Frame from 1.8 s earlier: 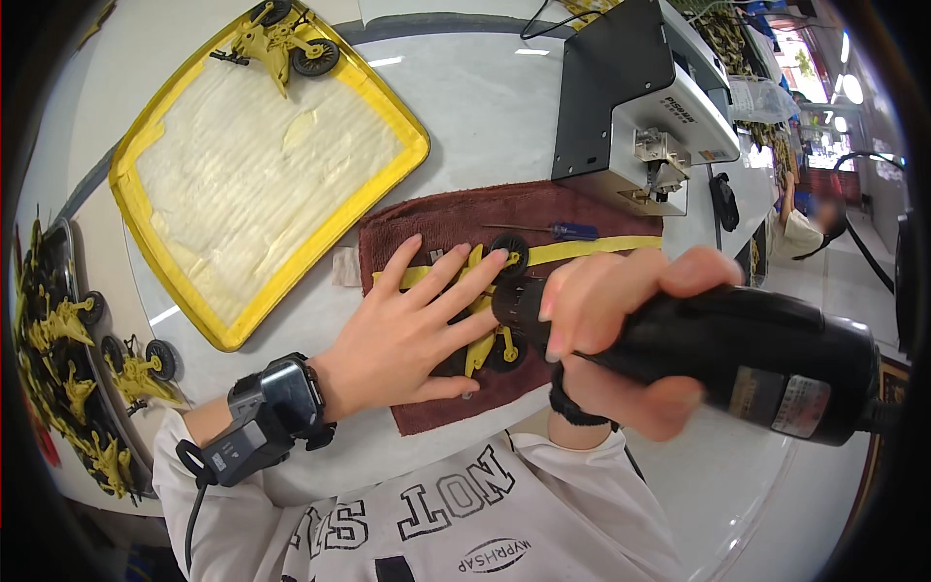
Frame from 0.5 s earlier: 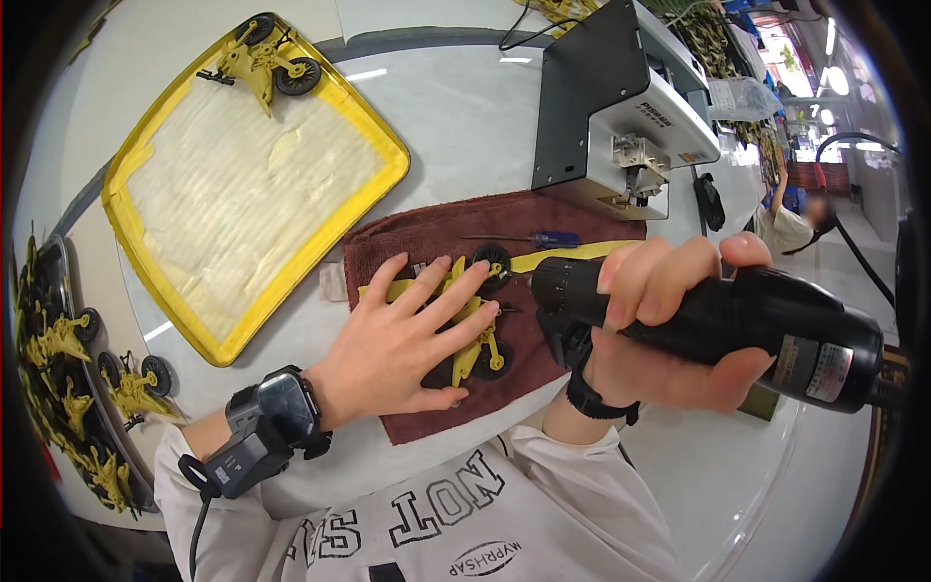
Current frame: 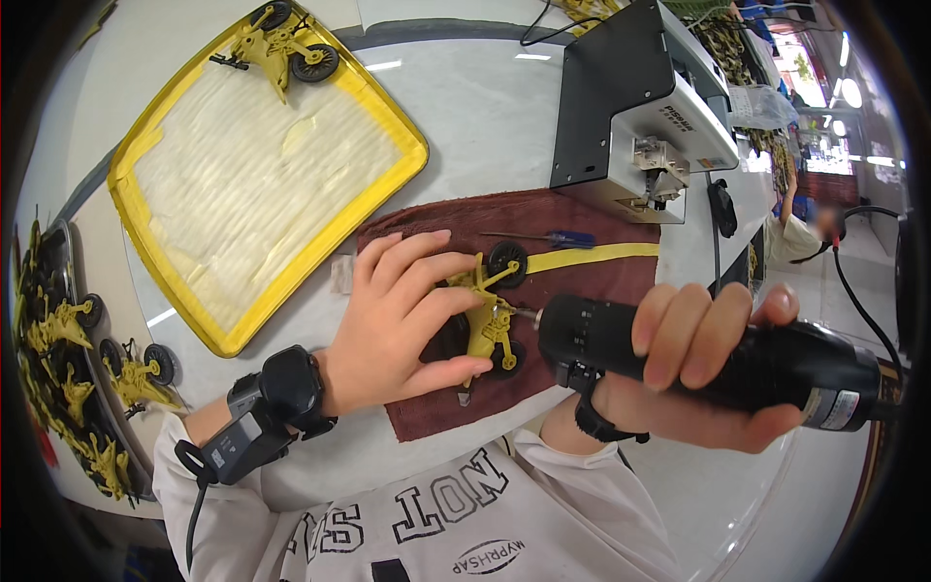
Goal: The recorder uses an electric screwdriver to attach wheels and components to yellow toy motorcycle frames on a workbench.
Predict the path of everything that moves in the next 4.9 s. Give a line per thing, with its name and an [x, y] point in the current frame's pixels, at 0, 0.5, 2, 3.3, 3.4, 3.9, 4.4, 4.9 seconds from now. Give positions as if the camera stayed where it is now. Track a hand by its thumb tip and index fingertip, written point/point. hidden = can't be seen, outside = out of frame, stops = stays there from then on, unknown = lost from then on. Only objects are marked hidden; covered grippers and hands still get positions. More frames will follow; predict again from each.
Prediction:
black electric screwdriver: [706, 354] [689, 385] [713, 269] [724, 407] [723, 403] [706, 388] [690, 374] [750, 359]
yellow toy motorcycle: [484, 313] [481, 315] [484, 308] [528, 330] [528, 330] [491, 314] stops
left hand: [481, 366]/[476, 295] [466, 345]/[451, 334] [485, 389]/[509, 297] unknown
right hand: [790, 439]/[788, 289] [773, 468]/[779, 329] [732, 314]/[680, 194] [721, 491]/[733, 340] [714, 485]/[726, 330] [715, 489]/[732, 324] [688, 478]/[708, 327] [806, 445]/[824, 323]

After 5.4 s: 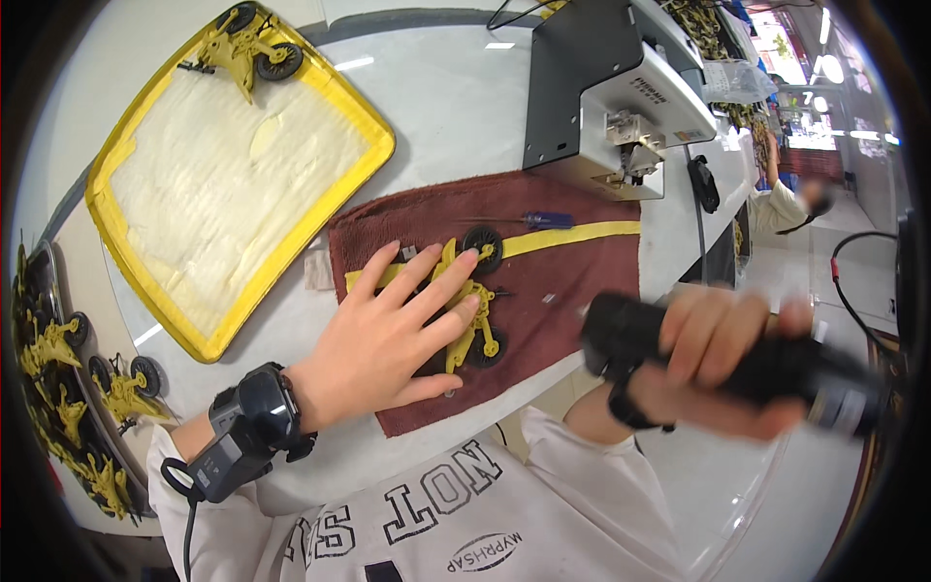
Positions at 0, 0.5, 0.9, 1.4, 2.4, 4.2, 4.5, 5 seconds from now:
black electric screwdriver: [735, 358] [624, 472] [599, 484] [787, 221] [667, 429] [715, 376] [700, 399] [702, 385]
yellow toy motorcycle: [463, 301] [463, 303] [461, 302] [476, 307] hidden [96, 322] stops
yellow toy motorcycle: [236, 54] [236, 54] [236, 54] [236, 54] [236, 54] [236, 54] [234, 44] [456, 311]
right hand: [789, 443]/[800, 307] [579, 554]/[609, 444] [606, 541]/[619, 433] [852, 215]/[815, 166] [689, 536]/[719, 394] [766, 436]/[750, 339] [749, 441]/[730, 362] [755, 433]/[737, 343]

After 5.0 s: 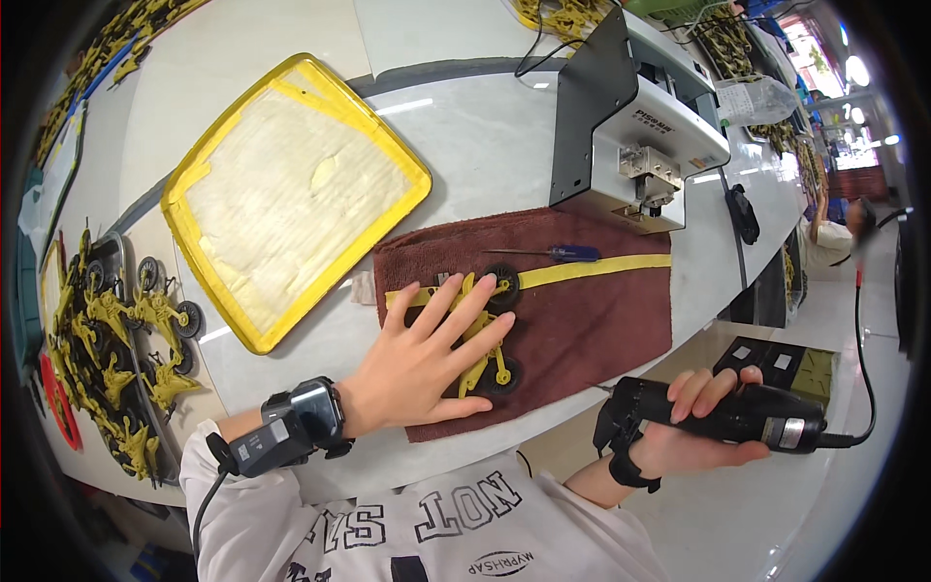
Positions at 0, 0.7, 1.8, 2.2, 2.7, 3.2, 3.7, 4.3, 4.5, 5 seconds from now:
black electric screwdriver: [716, 410] [791, 198] [644, 343] [663, 350] [666, 358] [670, 366] [647, 378] [643, 373] [631, 368] [580, 361]
left hand: [488, 404]/[506, 319] [485, 400]/[515, 331] [476, 396]/[494, 358] [472, 389]/[469, 329] [457, 367]/[463, 345] [459, 368]/[455, 351] [460, 374]/[469, 348] [478, 402]/[488, 342] [480, 401]/[481, 352] [466, 391]/[485, 328]
right hand: [770, 461]/[753, 366] [861, 229]/[789, 146] [723, 474]/[673, 252] [786, 431]/[744, 258] unknown

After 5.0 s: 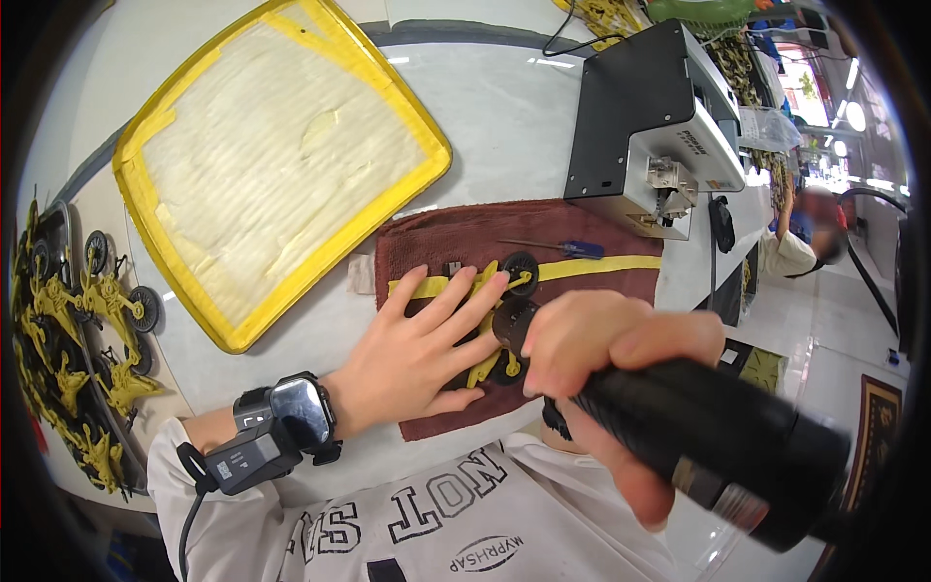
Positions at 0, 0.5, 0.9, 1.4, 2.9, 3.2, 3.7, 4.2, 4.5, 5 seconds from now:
black electric screwdriver: [676, 415] [798, 283] [752, 369] [750, 312] [719, 413] [797, 366] [713, 472] [692, 467] [701, 490] [788, 331]
yellow toy motorcycle: [489, 320] [512, 327] [517, 329] [520, 325] [521, 328] [518, 326] [518, 330] [521, 333] [526, 333] [518, 334]
left hand: [475, 392]/[505, 328] [481, 395]/[524, 324] [485, 397]/[527, 329] [490, 401]/[529, 330] [485, 398]/[526, 331] [484, 399]/[521, 333] [484, 392]/[521, 330] [487, 395]/[527, 329] [490, 398]/[532, 333] unknown
right hand: [677, 540]/[698, 358] [871, 333]/[825, 221] [783, 476]/[797, 278] [769, 426]/[741, 246] [715, 515]/[724, 354] [830, 489]/[858, 344] [708, 571]/[759, 449] [677, 546]/[703, 426] [652, 574]/[702, 458] [839, 391]/[819, 262]

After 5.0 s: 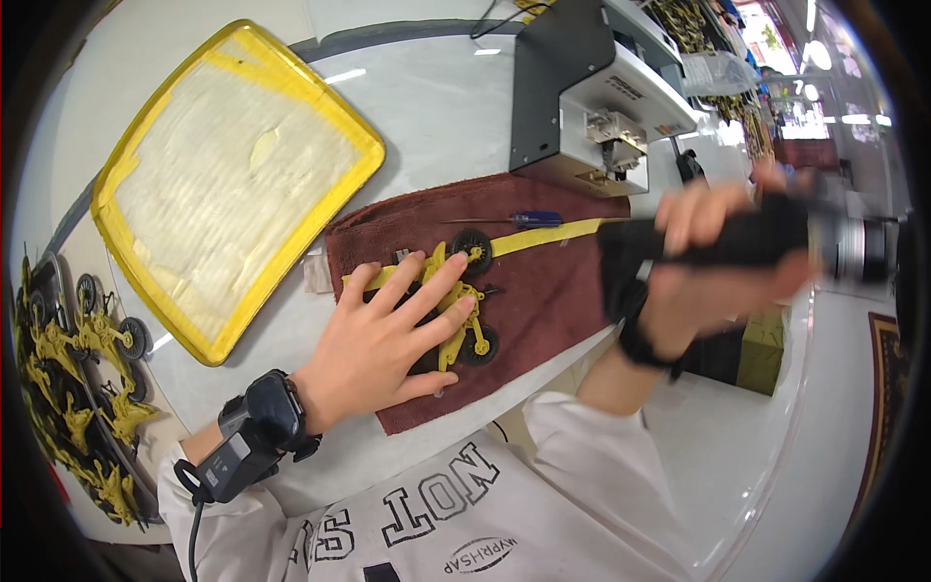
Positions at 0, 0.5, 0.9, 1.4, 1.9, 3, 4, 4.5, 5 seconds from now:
black electric screwdriver: [742, 242] [607, 449] [582, 452] [697, 294] [663, 282] [669, 279] [666, 297] [665, 291] [658, 290]
yellow toy motorcycle: [100, 335] [100, 335] [100, 335] [100, 335] [100, 335] [133, 408] [162, 408] [82, 483] [76, 475]
yellow toy motorcycle: [455, 305] [448, 306] [432, 304] [279, 395] [81, 341] [57, 333] stops
yellow toy motorcycle: [128, 416] [128, 416] [128, 416] [128, 416] [128, 416] [98, 477] [132, 502] hidden hidden
right hand: [823, 294]/[757, 159] [635, 553]/[647, 423] [577, 538]/[555, 424] [762, 302]/[733, 254] [731, 273]/[701, 234] [726, 266]/[695, 228] [740, 276]/[689, 266] [739, 271]/[690, 261] [737, 264]/[691, 255]

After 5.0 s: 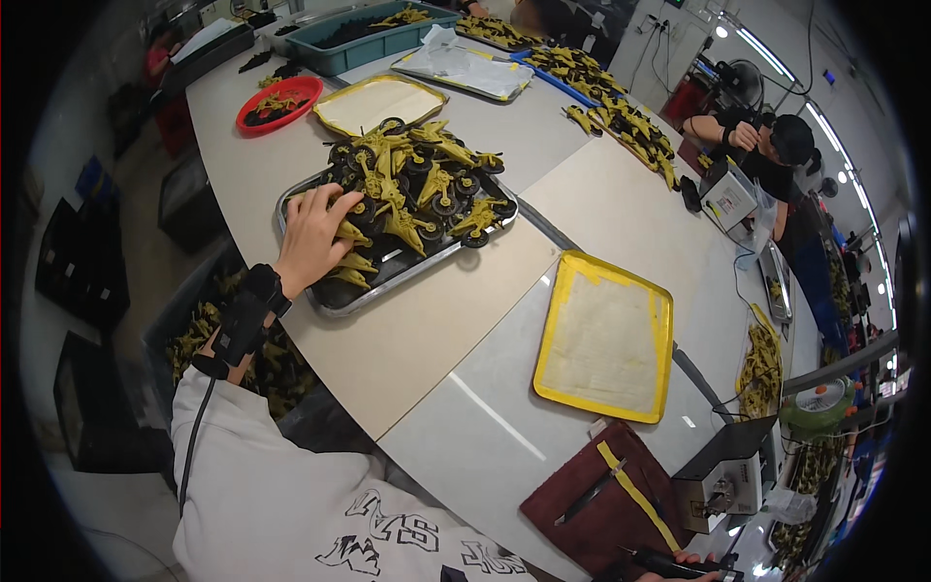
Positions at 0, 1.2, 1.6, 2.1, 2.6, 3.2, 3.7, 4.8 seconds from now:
black electric screwdriver: [676, 567] [678, 573] [673, 565] [672, 558] [670, 554] [670, 551] [678, 562] outside
yellow toy motorcycle: [400, 223] [400, 223] [289, 321] hidden hidden hidden hidden hidden
yellow toy motorcycle: [479, 217] [479, 217] [380, 294] hidden hidden hidden hidden hidden
silver metal tray: [396, 228] [384, 234] [293, 309] [136, 450] [111, 433] [85, 421] [217, 320] [386, 277]
pile of yellow toy motorcycles: [400, 196] [400, 196] [285, 274] [139, 435] [196, 410] stops
left hand: [343, 239]/[358, 197] [295, 277]/[298, 273] [194, 347]/[207, 339] [97, 472]/[101, 476] [67, 415]/[71, 439] unknown
right hand: [723, 572]/[705, 559] [721, 579]/[696, 567] [727, 572]/[706, 559] [731, 559]/[703, 549] [732, 555]/[708, 543] [732, 553]/[708, 543] [729, 566]/[702, 553] outside

